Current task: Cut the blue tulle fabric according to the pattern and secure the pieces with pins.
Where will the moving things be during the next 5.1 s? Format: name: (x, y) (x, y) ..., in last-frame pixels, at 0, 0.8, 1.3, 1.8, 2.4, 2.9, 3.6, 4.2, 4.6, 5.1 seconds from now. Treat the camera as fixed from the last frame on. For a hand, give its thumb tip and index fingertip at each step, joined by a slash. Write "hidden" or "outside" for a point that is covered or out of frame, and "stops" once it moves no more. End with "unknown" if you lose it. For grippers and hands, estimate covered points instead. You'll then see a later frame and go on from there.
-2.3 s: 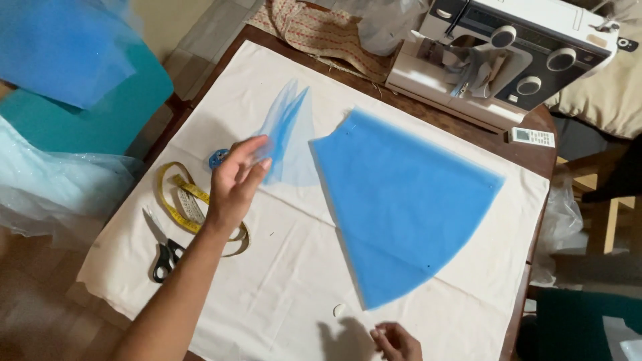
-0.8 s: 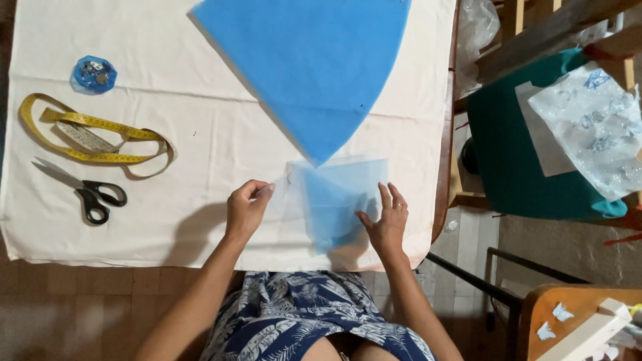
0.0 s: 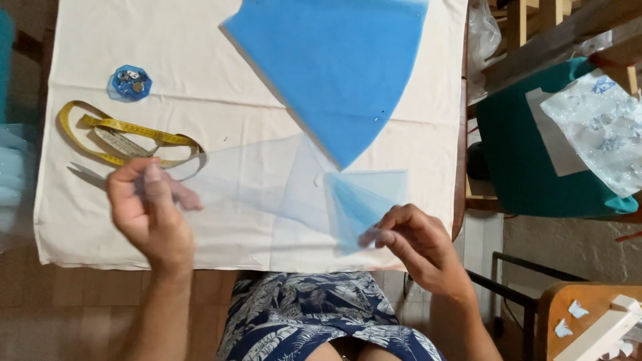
small sheer blue tulle piece: (326, 196) (329, 176) (360, 209) (426, 214) (337, 199) (294, 193) (284, 198) (287, 136) (254, 17) (274, 25)
left hand: (151, 171)/(152, 165) (228, 82)/(215, 73) (279, 213)/(275, 186) (284, 229)/(271, 194) (339, 245)/(333, 205) (276, 193)/(296, 217) (283, 204)/(282, 213) (193, 100)/(199, 95) (127, 37)/(125, 39) (139, 23)/(127, 9)
right hand: (383, 238)/(378, 236) (350, 122)/(355, 126) (399, 205)/(402, 212) (454, 226)/(455, 233) (349, 200)/(331, 193) (294, 234)/(308, 194) (325, 216)/(341, 174) (371, 69)/(364, 66) outside outside/(416, 8)

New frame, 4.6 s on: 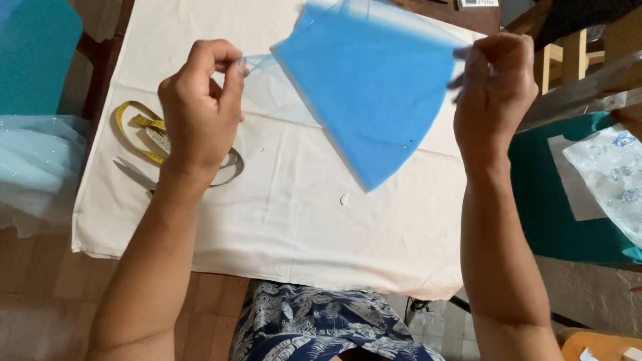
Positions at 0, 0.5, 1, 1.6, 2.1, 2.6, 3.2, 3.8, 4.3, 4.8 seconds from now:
small sheer blue tulle piece: (346, 55) (359, 62) (321, 157) (305, 189) (304, 187) (303, 190) (306, 192) (304, 193) (305, 192) (312, 190)
left hand: (237, 61)/(236, 62) (248, 50)/(240, 38) (257, 207)/(260, 206) (257, 244)/(259, 241) (254, 239)/(258, 234) (241, 233)/(228, 226) (256, 249)/(244, 241) (238, 207)/(229, 205) (232, 211)/(227, 206) (245, 219)/(241, 202)
right hand: (483, 44)/(477, 48) (479, 54)/(480, 60) (390, 184)/(396, 185) (380, 227)/(381, 216) (371, 214)/(381, 212) (368, 223)/(374, 219) (370, 222)/(377, 219) (375, 212)/(383, 213) (383, 208)/(390, 207) (393, 196)/(411, 188)

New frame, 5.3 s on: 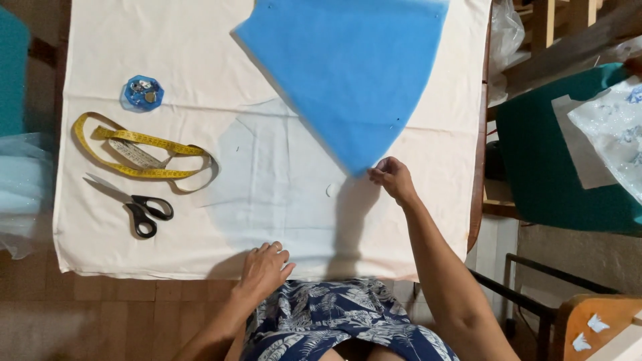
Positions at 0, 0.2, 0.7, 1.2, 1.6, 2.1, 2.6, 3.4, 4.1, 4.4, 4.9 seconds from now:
small sheer blue tulle piece: (291, 186) (293, 189) (302, 199) (283, 184) (286, 189) (285, 191) (275, 194) (278, 203) (278, 216) (277, 221) (287, 208)
left hand: (293, 264)/(285, 259) (299, 215)/(297, 213) (283, 146)/(308, 135) (193, 176)/(213, 159) (166, 210)/(206, 197) (221, 205)/(221, 198) (197, 216)/(199, 211) (195, 225)/(196, 214) (171, 228)/(182, 216) (144, 241)/(162, 229) (165, 227)/(161, 222)
right hand: (370, 170)/(379, 172) (360, 166)/(363, 162) (271, 281)/(266, 279) (303, 234)/(303, 234) (319, 247)/(320, 248) (350, 224)/(358, 211) (350, 189)/(355, 188) (362, 202)/(365, 193) (369, 206)/(365, 205) (397, 215)/(396, 211) (403, 220)/(408, 216)

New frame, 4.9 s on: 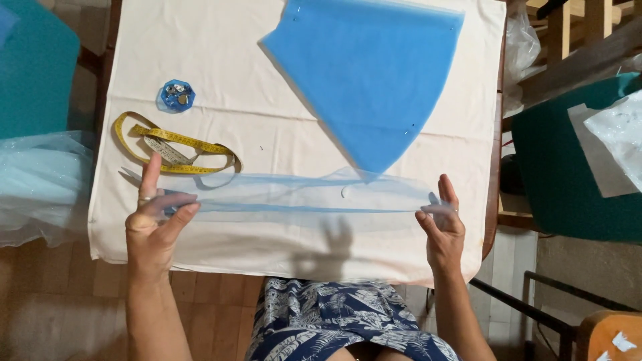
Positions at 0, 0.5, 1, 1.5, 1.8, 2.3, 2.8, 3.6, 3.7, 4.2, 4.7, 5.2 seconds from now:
small sheer blue tulle piece: (306, 196) (319, 194) (345, 185) (345, 170) (335, 116) (331, 135) (327, 133) (329, 126) (328, 128) (301, 141) (287, 153) (296, 144)
left hand: (196, 205)/(192, 200) (210, 176)/(205, 167) (341, 237)/(329, 196) (325, 146)/(327, 141) (289, 116)/(286, 111) (296, 144)/(295, 141) (294, 138)/(295, 139) (295, 136)/(296, 135) (282, 133)/(296, 133) (278, 150)/(276, 146) (251, 149)/(249, 144) (267, 140)/(261, 135)
right hand: (417, 214)/(422, 210) (439, 184)/(442, 185) (337, 230)/(334, 215) (346, 252)/(350, 248) (377, 242)/(379, 240) (367, 193)/(371, 175) (348, 138)/(355, 117) (392, 226)/(399, 237) (395, 237)/(400, 248) (388, 260)/(397, 255) (394, 236)/(400, 251) (394, 237)/(402, 251)

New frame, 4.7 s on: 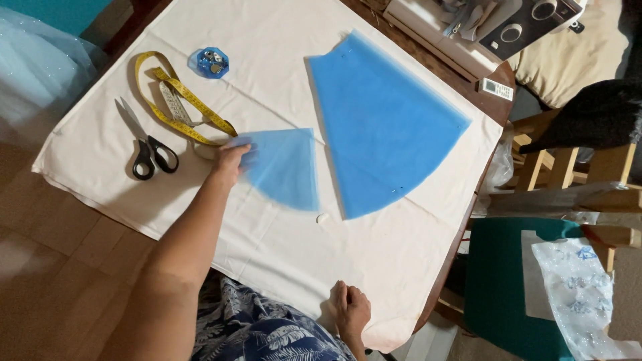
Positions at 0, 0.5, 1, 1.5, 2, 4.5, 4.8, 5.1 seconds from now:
small sheer blue tulle piece: (281, 165) (292, 161) (292, 166) (300, 163) (296, 164) outside outside outside
small white tailor's chalk: (322, 218) (322, 218) (322, 218) hidden hidden hidden hidden (314, 238)
left hand: (251, 147)/(251, 141) (267, 146)/(264, 139) (259, 161)/(250, 157) (267, 153)/(260, 156) (261, 150)/(256, 153) outside (237, 57)/(237, 47) (259, 168)/(267, 153)
right hand: (343, 284)/(342, 301) (343, 285)/(344, 302) (330, 262)/(335, 255) (318, 221)/(327, 197) (317, 218)/(319, 206) unknown

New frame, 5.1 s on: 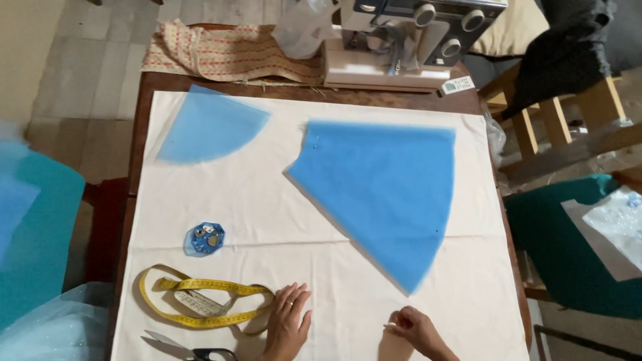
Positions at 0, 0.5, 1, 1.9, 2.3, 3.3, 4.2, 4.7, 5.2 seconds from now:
small white tailor's chalk: (389, 325) (345, 276) (246, 154) (203, 126) stops
blue pin dish: (206, 239) (206, 239) (206, 239) (206, 239) (201, 245) (204, 130) stops
left hand: (309, 308)/(308, 289) (303, 307)/(295, 285) (304, 309)/(295, 286) (307, 304)/(300, 282) (305, 308)/(297, 285) (299, 296)/(295, 285) (311, 306)/(302, 283) (310, 302)/(301, 277) (268, 334)/(258, 318)
right hand: (388, 326)/(407, 326) (339, 276)/(344, 276) (244, 156)/(248, 157) (323, 141)/(318, 121) (207, 264)/(188, 237) (241, 130)/(244, 124) (308, 155)/(305, 148) (346, 360)/(346, 355) (301, 348)/(302, 335)

